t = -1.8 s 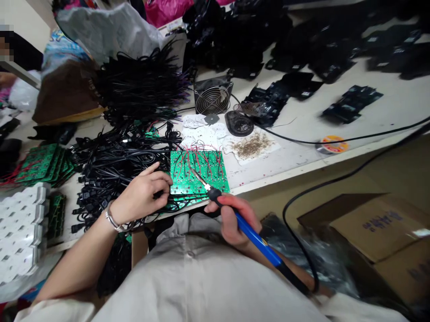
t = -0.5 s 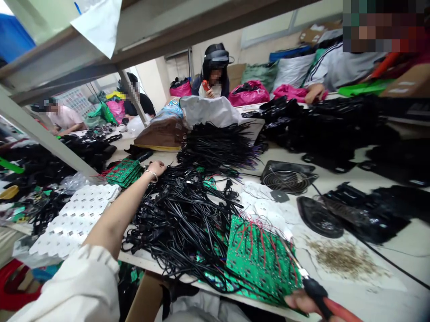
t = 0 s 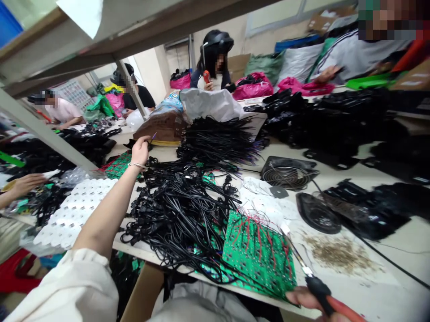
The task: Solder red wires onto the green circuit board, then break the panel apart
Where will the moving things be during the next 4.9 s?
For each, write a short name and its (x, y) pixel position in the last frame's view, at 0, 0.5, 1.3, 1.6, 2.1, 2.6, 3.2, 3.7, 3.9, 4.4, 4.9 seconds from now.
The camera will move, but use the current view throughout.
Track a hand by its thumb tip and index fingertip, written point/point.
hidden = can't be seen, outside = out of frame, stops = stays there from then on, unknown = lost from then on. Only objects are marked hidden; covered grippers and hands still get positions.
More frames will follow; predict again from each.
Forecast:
blue soldering iron: hidden hidden (291, 317) (292, 318) (287, 313) outside outside outside outside outside outside
black cable with thin wire ends: (141, 157) (191, 224) (206, 239) (205, 241) (209, 241) (207, 237) (206, 235) stops
left hand: (146, 142)/(150, 138) (238, 232)/(232, 222) (254, 266)/(261, 263) (255, 269)/(254, 268) (255, 265)/(252, 266) (242, 265)/(239, 267) (239, 260)/(235, 260) stops

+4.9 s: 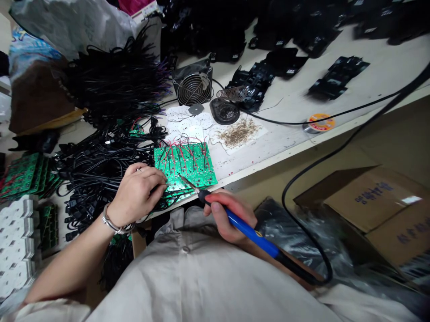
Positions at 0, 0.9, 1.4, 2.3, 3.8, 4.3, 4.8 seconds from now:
blue soldering iron: (246, 229) (243, 230) (240, 233) (246, 232) hidden hidden (297, 206)
black cable with thin wire ends: hidden hidden hidden hidden hidden (124, 104) (91, 164)
left hand: (164, 185)/(166, 187) (163, 189)/(165, 192) (166, 189)/(164, 194) (166, 189)/(165, 195) (119, 124)/(123, 127) (143, 113)/(140, 111) (99, 167)/(121, 160)
right hand: (212, 204)/(205, 202) (210, 206)/(204, 203) (205, 209)/(198, 210) (212, 206)/(205, 203) unknown

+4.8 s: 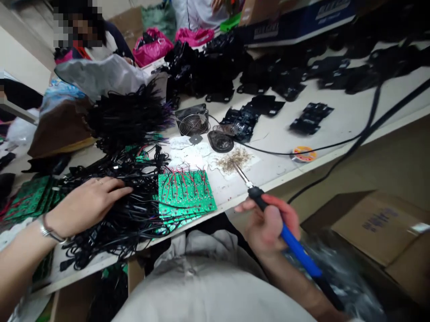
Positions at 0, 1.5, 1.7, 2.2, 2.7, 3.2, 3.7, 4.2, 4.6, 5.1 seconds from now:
blue soldering iron: (288, 236) (243, 251) (266, 272) (257, 267) (254, 267) (251, 262) (249, 262) (259, 267) stops
black cable with thin wire ends: (104, 190) (135, 216) (140, 215) (143, 214) stops
left hand: (110, 192)/(129, 186) (174, 213)/(173, 217) (180, 212)/(179, 217) (182, 213)/(181, 217) (182, 212)/(181, 218) (183, 209)/(181, 215) stops
right hand: (266, 209)/(259, 199) (216, 224)/(213, 218) (233, 241)/(228, 236) (224, 240)/(215, 238) (219, 239)/(212, 237) (218, 236)/(212, 234) (218, 237)/(211, 233) (224, 237)/(217, 234) stops

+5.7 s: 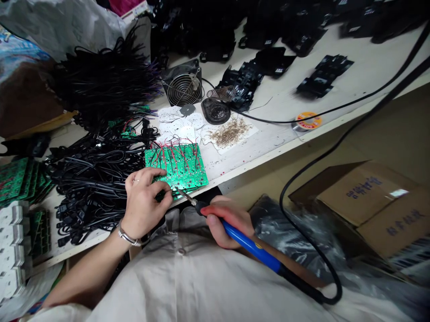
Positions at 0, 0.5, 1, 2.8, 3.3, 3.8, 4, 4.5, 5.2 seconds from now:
blue soldering iron: (245, 241) (240, 242) (248, 240) (263, 204) (271, 201) (279, 197) (285, 200) (280, 224) (255, 221)
black cable with thin wire ends: hidden hidden hidden hidden (80, 69) outside (97, 159) (144, 169) (147, 191)
left hand: (169, 189)/(169, 193) (169, 188)/(170, 195) (169, 188)/(170, 195) (142, 107)/(143, 107) (96, 75)/(92, 62) (10, 40)/(25, 19) (96, 161)/(121, 155) (190, 167)/(184, 166) (189, 187)/(187, 190)
right hand: (210, 214)/(201, 213) (206, 215)/(198, 214) (214, 211)/(205, 209) (245, 190)/(240, 185) unknown

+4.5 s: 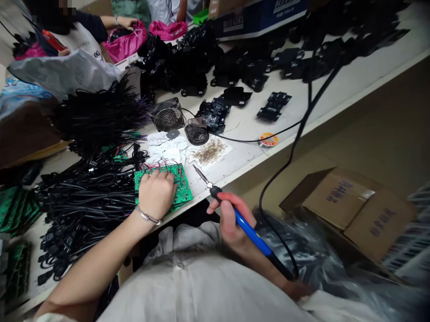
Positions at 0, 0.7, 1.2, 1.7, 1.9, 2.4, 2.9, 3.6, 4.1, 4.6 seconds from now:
blue soldering iron: (247, 229) (228, 228) (213, 226) (199, 224) (237, 237) (236, 244) (232, 242) (236, 242) (239, 240) (237, 238)
black cable with thin wire ends: (134, 190) (136, 209) (139, 203) (142, 197) (135, 200) (131, 205) stops
left hand: (176, 185)/(171, 184) (173, 202)/(172, 206) unknown
right hand: (223, 202)/(218, 196) (203, 209)/(198, 203) unknown

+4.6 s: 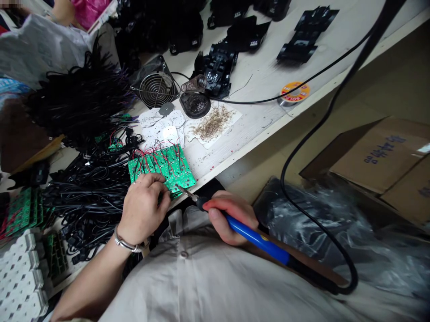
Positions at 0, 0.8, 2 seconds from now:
blue soldering iron: (248, 233) (238, 230) (256, 225)
black cable with thin wire ends: (126, 199) (125, 189) (124, 188)
right hand: (212, 208)/(205, 209) (204, 207)/(198, 208) (219, 199)/(213, 197)

